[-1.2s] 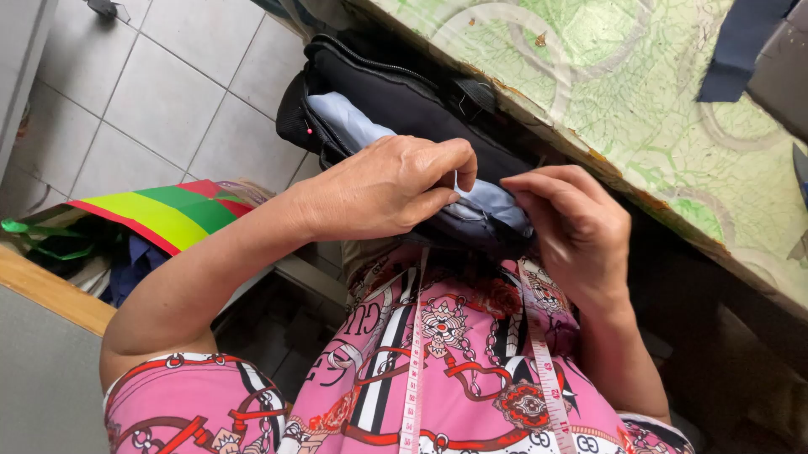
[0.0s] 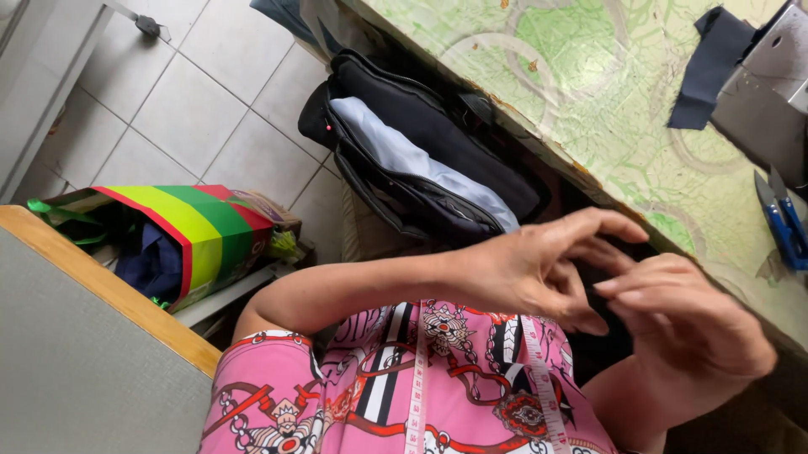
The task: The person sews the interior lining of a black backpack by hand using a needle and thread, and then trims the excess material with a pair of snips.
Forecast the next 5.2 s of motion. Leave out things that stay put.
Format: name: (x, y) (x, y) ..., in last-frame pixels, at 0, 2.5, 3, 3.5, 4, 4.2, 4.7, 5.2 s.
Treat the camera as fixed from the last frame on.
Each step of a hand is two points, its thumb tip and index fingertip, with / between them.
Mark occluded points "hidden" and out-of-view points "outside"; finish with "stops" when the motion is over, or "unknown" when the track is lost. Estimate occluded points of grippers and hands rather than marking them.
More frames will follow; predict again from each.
black backpack with light blue lining: (423, 151) (477, 173) (442, 157) (440, 150) (437, 163) (420, 154) (422, 163) (430, 172)
left hand: (599, 327)/(637, 252) (417, 165)/(412, 165) (428, 179)/(432, 171) (454, 195)/(445, 203) (407, 154)/(392, 148) (306, 99)/(322, 89) (291, 102)/(345, 58) (339, 117)/(340, 96)

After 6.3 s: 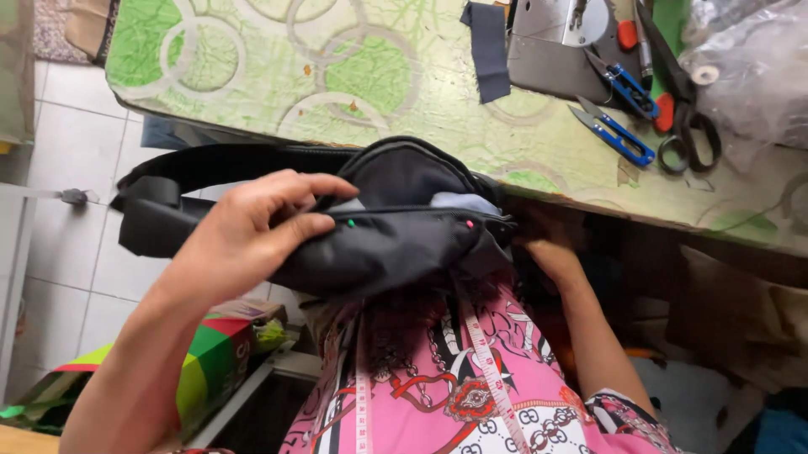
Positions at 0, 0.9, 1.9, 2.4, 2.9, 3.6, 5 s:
black backpack with light blue lining: (353, 227) (363, 203) (377, 199) (353, 185) (335, 180) (312, 189) (299, 204)
left hand: (328, 223)/(352, 197) (417, 204)/(411, 172) (449, 246)/(429, 200) (450, 220)/(440, 216) (440, 239)/(437, 232) (361, 211)/(399, 197) (308, 183)/(317, 191)
right hand: (516, 240)/(514, 209) (525, 233)/(528, 222) outside unknown

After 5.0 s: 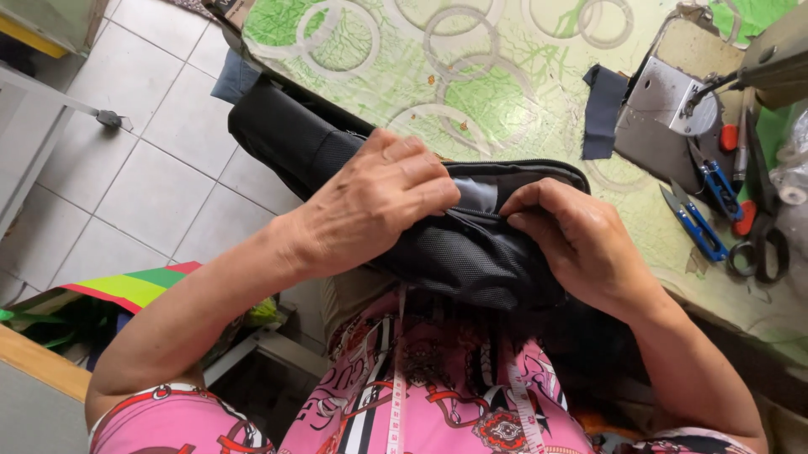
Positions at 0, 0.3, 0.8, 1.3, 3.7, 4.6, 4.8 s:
black backpack with light blue lining: (410, 208) (403, 221) (392, 241) (378, 240) (411, 231) (396, 229) (392, 229)
left hand: (442, 194)/(445, 204) (440, 216)/(442, 228) (428, 242)/(452, 230) (432, 223)/(459, 211) (464, 208)/(477, 205) (456, 187)/(468, 181) (458, 188)/(471, 177)
right hand: (518, 217)/(507, 215) (513, 225)/(505, 225) (519, 235)/(509, 231) (483, 247)/(485, 228) (733, 236)/(723, 231) (521, 221)/(515, 216) (519, 223)/(514, 217)

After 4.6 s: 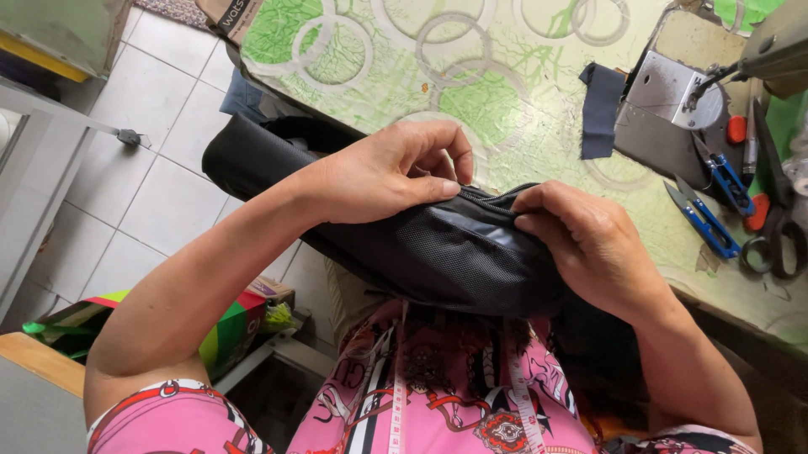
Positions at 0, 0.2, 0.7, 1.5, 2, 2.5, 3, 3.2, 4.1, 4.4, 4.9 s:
black backpack with light blue lining: (398, 233) (393, 234) (388, 234) (377, 238) (374, 241) (374, 242) (374, 242) (375, 236) (377, 239) stops
left hand: (455, 190)/(465, 183) (456, 191)/(468, 180) (442, 196)/(452, 185) (422, 198)/(437, 193) (425, 217)/(439, 207) (429, 237)/(437, 222) (433, 245)/(436, 228) (429, 238)/(449, 232) (455, 242)/(451, 247) (452, 266)/(445, 264) (472, 271)/(462, 270)
right hand: (523, 221)/(517, 216) (521, 223)/(515, 217) (497, 220)/(496, 213) (480, 217)/(479, 210) (482, 217)/(478, 209) (484, 235)/(482, 229) (491, 246)/(484, 239) (494, 244)/(486, 238) (472, 248)/(469, 242) (474, 252)/(471, 248) (468, 251)/(481, 246)

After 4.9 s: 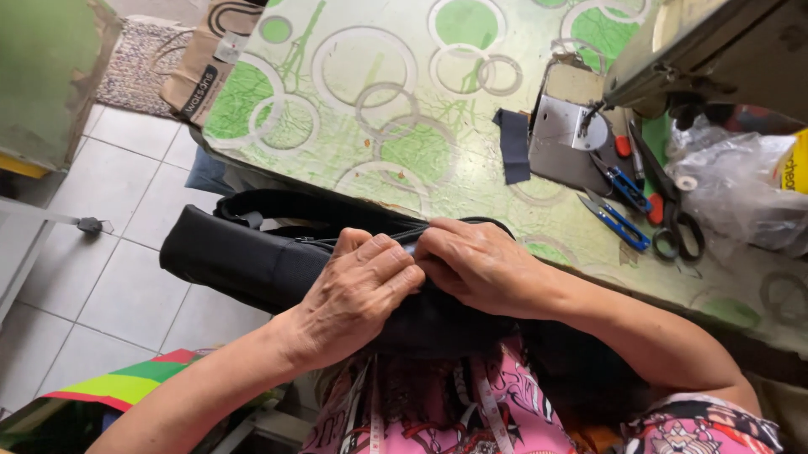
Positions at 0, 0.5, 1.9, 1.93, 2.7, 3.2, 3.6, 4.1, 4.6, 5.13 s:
black backpack with light blue lining: (347, 271) (348, 272) (343, 254) (343, 254) (341, 255) (342, 252) (344, 252) (342, 253) (337, 254) (338, 271)
blue thread snips: (616, 222) (616, 222) hidden hidden (436, 272) (426, 259) (440, 246) (482, 266) (521, 285) (561, 304)
left hand: (425, 281)/(418, 284) (434, 292)/(422, 293) (428, 299)/(428, 302) (428, 298)/(428, 303) (420, 296)/(426, 296) (422, 295)/(427, 293) (421, 277)/(428, 274) (420, 292)/(426, 292) (416, 296)/(424, 293) (462, 333)/(434, 302)
right hand: (423, 270)/(434, 264) (490, 299)/(476, 289) (478, 285)/(453, 270) (477, 285)/(452, 270) (456, 287)/(445, 267) (445, 277)/(433, 256) (445, 265)/(442, 241) (481, 280)/(459, 267) (479, 286)/(452, 268) (540, 321)/(535, 284)

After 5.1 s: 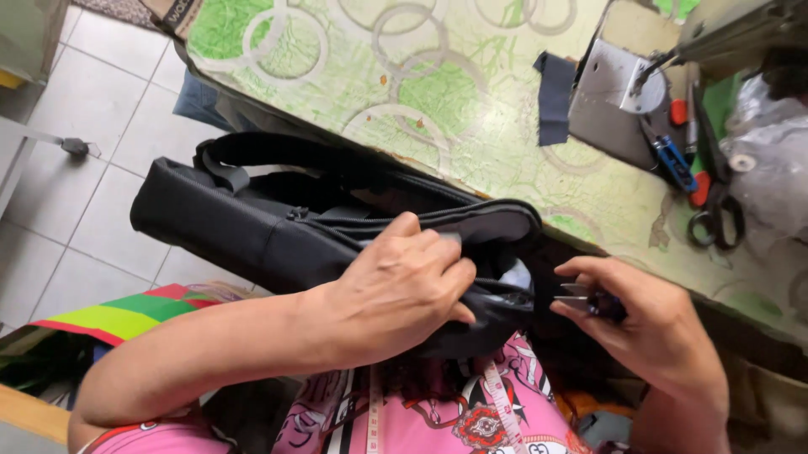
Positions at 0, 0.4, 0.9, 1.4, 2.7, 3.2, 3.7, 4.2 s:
black backpack with light blue lining: (341, 240) (313, 272) (249, 231) (125, 153) (340, 155) (339, 138) (337, 118) (341, 104)
blue thread snips: (588, 300) (508, 285) (363, 221) (423, 195) (565, 160) (598, 12) (604, 16) (612, 27)
left hand: (474, 320)/(447, 285) (413, 354)/(384, 343) unknown
right hand: (559, 314)/(560, 274) (494, 297)/(498, 251) (331, 230)/(313, 182) (380, 206)/(368, 153) (522, 160)/(534, 165) (559, 27)/(561, 23) (562, 28)/(561, 24) (567, 42)/(584, 16)

